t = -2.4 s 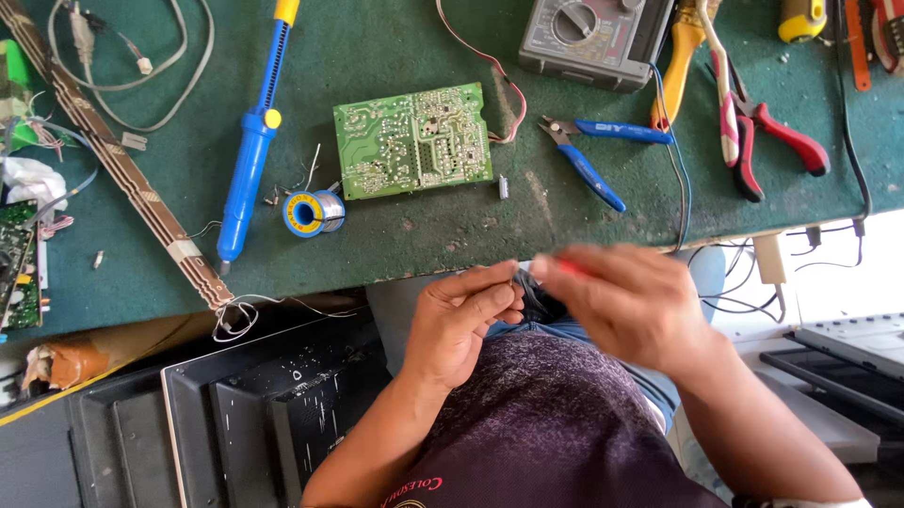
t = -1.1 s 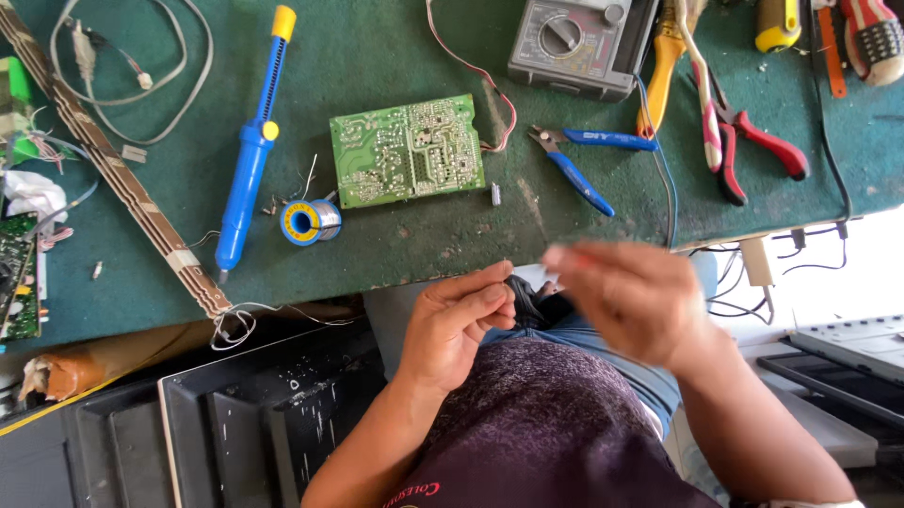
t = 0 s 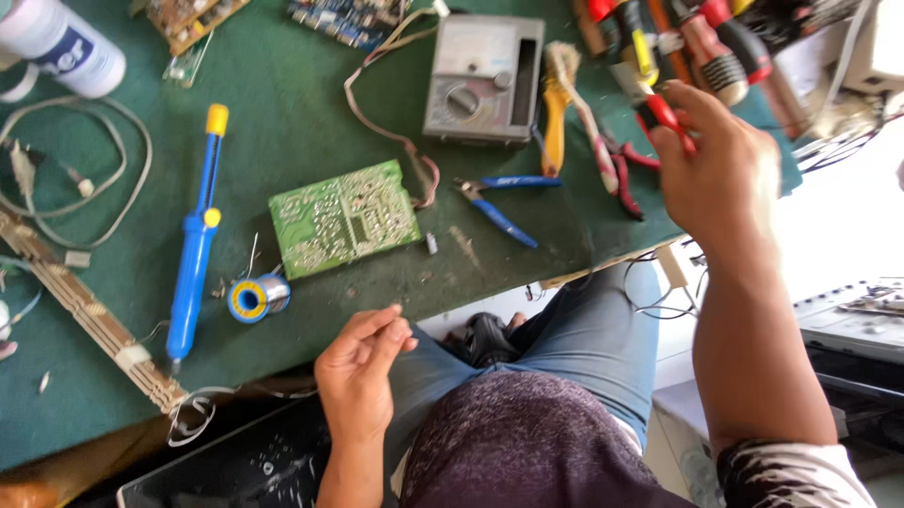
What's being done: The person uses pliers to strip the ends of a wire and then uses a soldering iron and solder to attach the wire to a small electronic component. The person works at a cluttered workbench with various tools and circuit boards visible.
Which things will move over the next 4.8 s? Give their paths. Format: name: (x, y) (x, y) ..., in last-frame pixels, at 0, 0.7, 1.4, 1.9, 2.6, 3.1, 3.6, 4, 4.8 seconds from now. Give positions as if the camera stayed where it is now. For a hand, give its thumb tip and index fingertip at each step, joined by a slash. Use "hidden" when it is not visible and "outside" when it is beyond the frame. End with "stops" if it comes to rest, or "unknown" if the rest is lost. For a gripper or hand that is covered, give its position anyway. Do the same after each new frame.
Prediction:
red utility knife: (658, 117) (625, 117) stops
red-handled needle-nose pliers: (621, 164) (621, 164) (515, 353) (509, 353) (507, 344) (498, 327) (513, 321) stops
left hand: (404, 330)/(397, 311) (422, 326)/(420, 309) (436, 315)/(437, 286) (443, 328)/(445, 305) (450, 334)/(450, 310) (452, 325)/(446, 300) (448, 332)/(447, 308) (449, 336)/(450, 317) (458, 336)/(456, 316)
right hand: (667, 131)/(672, 87) (613, 210)/(630, 149) (535, 336)/(496, 347) (523, 335)/(493, 376) (523, 333)/(503, 365) (507, 337)/(493, 317) (518, 336)/(509, 290) stops

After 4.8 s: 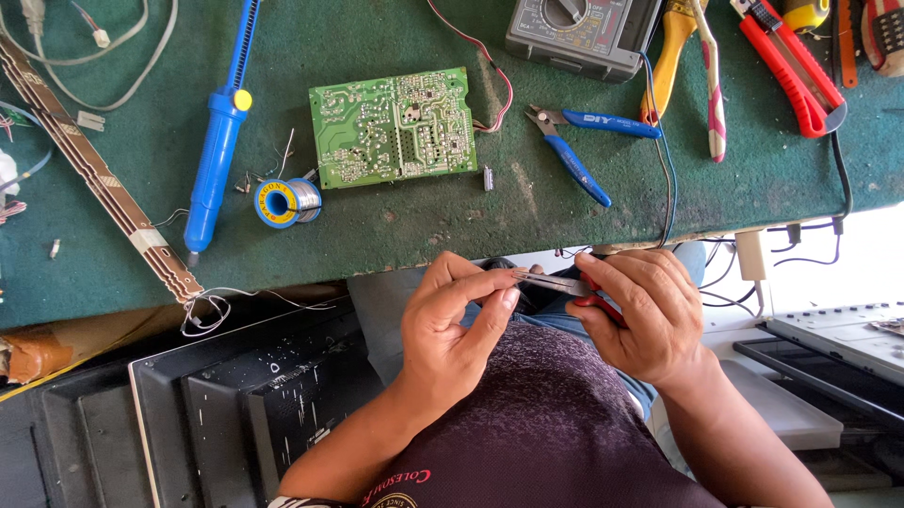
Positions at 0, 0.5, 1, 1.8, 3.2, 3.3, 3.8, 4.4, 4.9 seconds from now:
red-handled needle-nose pliers: (586, 292) (556, 293) (555, 294) (581, 293) (577, 309) (577, 309) (625, 247) (604, 144) (604, 144)
small cylindrical capacitor: (487, 179) (487, 179) (487, 179) (487, 179) (487, 179) (487, 179) (487, 179) (487, 179) (541, 266)
tiny resistor with wire leads: (520, 277) (516, 268) (515, 270) (506, 280) (509, 297) (509, 297) (480, 277) (421, 252) (470, 275)
left hand: (512, 293)/(515, 271) (505, 276)/(513, 258) (501, 275)/(514, 264) (492, 282)/(500, 273) (506, 304)/(508, 297) (504, 303)/(506, 296) (470, 283)/(471, 273) (416, 268)/(410, 252) (462, 275)/(463, 264)
right hand: (571, 307)/(579, 259) (565, 299)/(536, 278) (561, 300)/(530, 284) (579, 310)/(564, 266) (568, 326)/(572, 274) (568, 326)/(572, 274) (613, 258)/(626, 221) (476, 188)/(501, 179) (538, 262)/(541, 249)

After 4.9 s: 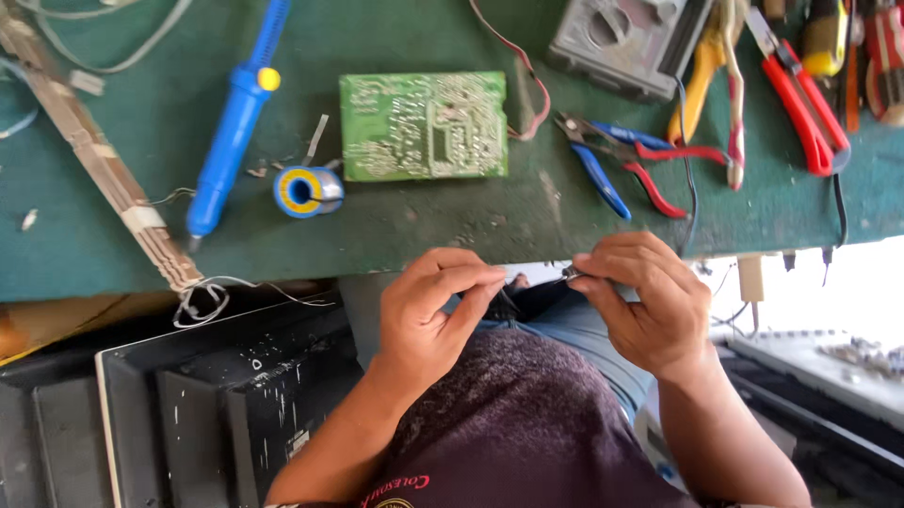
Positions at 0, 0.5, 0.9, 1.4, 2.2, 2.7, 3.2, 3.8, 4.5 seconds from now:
small cylindrical capacitor: (571, 272) (575, 290) (572, 290) (572, 291) (559, 264) (551, 245) stops
tiny resistor with wire leads: (508, 277) (556, 286) (557, 285) (554, 285) (546, 263) (530, 246) (533, 246) stops
left hand: (499, 276)/(504, 265) (537, 291)/(546, 282) (536, 292)/(546, 280) (534, 292)/(545, 281) (532, 272)/(542, 264) (517, 247)/(523, 239) (518, 248)/(526, 240) stops
right hand: (573, 269)/(578, 256) (589, 286)/(588, 279) (591, 285)/(587, 278) (589, 286)/(586, 282) (581, 263)/(568, 262) (569, 240)/(559, 240) (569, 238)/(559, 239) (570, 241)/(559, 241) (565, 232)/(558, 234)

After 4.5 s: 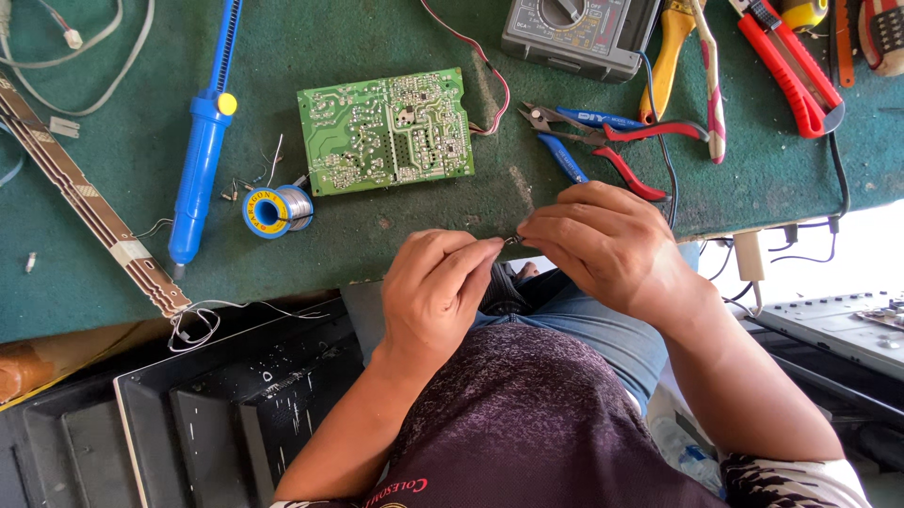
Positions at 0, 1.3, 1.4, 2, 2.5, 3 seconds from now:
left hand: (490, 245)/(499, 242) (490, 240)/(488, 239) (490, 239)/(488, 239) (497, 240)/(491, 243) (502, 236)/(492, 242) (509, 236)/(492, 239)
right hand: (531, 231)/(526, 232) (507, 218)/(512, 221) (506, 219)/(510, 219) (514, 214)/(514, 217) stops

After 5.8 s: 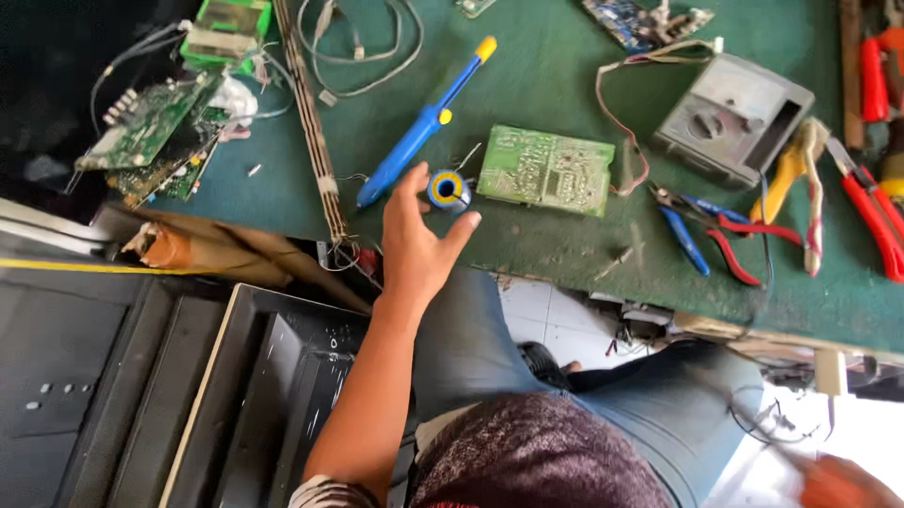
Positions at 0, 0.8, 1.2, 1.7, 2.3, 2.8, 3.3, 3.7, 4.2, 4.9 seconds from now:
blue and yellow solder spool: (449, 190) (584, 365) (548, 266) (554, 256) (549, 236) (549, 237) (551, 239) stops
orange-handled soldering iron: hidden (709, 367) (758, 346) (712, 339) (718, 340) outside (707, 337) (696, 336) stops
left hand: (468, 209)/(421, 163) (632, 384)/(618, 354) (582, 262)/(582, 257) (584, 246)/(579, 243) (584, 233)/(585, 232) (584, 233)/(584, 233) (583, 237)/(583, 237) stops

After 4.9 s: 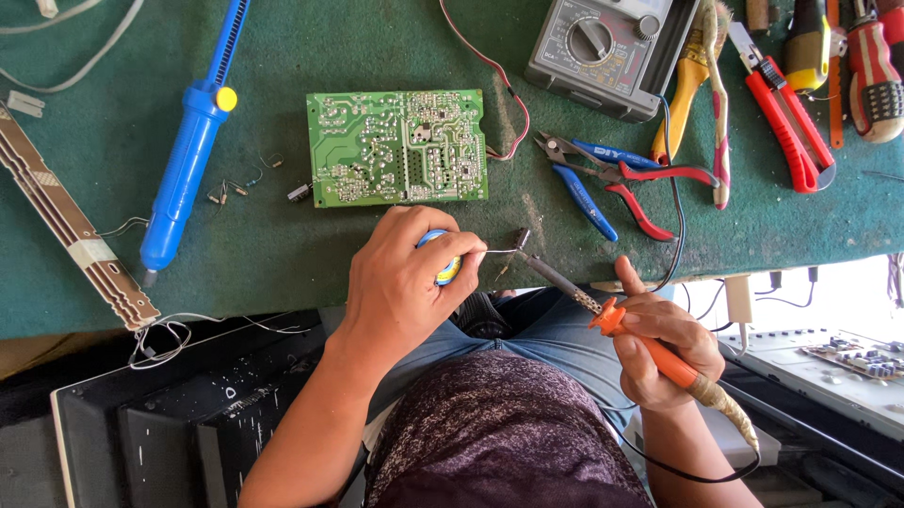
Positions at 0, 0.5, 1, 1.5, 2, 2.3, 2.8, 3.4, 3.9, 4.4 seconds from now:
blue and yellow solder spool: (439, 257) (440, 257) (442, 256) (444, 255) (447, 257) (448, 256) (452, 256) (458, 255) (298, 235) (273, 218)
left hand: (476, 244)/(477, 248) (476, 242)/(477, 249) (478, 243)/(478, 248) (479, 240)/(480, 250) (481, 240)/(483, 249) (483, 241)/(483, 250) (486, 241)/(487, 248) (488, 240)/(485, 249) (337, 224)/(293, 180) (498, 281)/(485, 274)

